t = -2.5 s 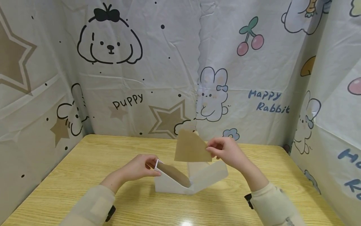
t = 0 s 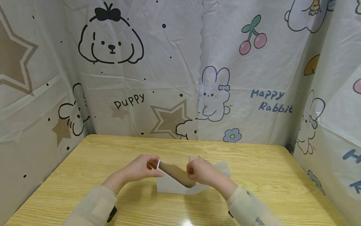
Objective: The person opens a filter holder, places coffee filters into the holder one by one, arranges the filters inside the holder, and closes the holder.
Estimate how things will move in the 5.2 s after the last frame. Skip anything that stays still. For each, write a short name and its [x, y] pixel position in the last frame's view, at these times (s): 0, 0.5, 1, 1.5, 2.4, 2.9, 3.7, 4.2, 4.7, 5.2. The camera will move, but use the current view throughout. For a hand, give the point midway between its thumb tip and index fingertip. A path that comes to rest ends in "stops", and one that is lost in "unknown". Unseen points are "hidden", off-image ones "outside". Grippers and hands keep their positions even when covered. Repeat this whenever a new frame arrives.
brown paper coffee filter: [193, 159] [193, 159] [193, 159] [193, 159] [200, 159] [204, 151] [205, 143] [201, 141] [193, 151] [186, 158]
right hand: [187, 173] [185, 175] [205, 142] [208, 164] [208, 159] [212, 151] [214, 144] [211, 142] [203, 147] [196, 154]

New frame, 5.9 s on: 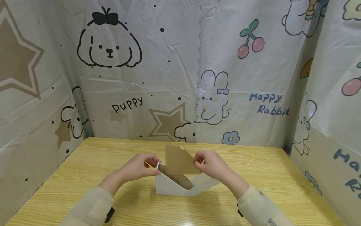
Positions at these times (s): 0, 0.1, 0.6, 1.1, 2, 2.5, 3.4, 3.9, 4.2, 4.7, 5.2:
brown paper coffee filter: [179, 161] [178, 162] [176, 168] [173, 172] [173, 176] [173, 177] [172, 177] [173, 178] [173, 178] [173, 178] hidden
left hand: [158, 167] [158, 167] [158, 169] [158, 169] [157, 169] [158, 169] [158, 169] [158, 170] [158, 170] [159, 174] [165, 175]
right hand: [190, 163] [189, 163] [188, 168] [185, 173] [184, 178] [184, 180] [183, 181] [195, 165] [213, 173] [212, 173] [204, 168]

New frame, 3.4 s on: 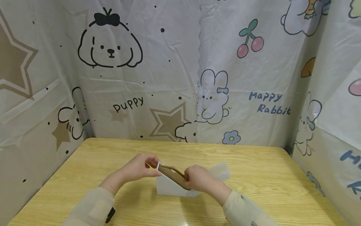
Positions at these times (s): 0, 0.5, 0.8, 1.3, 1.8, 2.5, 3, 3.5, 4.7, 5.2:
white filter holder with translucent lid: [179, 187] [180, 187] [180, 187] [180, 186] [183, 184] [184, 184] [185, 182] [185, 181] [183, 179] [183, 179]
left hand: [159, 168] [159, 168] [159, 169] [160, 173] [166, 174] stops
right hand: [184, 180] [196, 164] [213, 171] [213, 172] [205, 166] [201, 165] [198, 165] [193, 169] [186, 174] [185, 175]

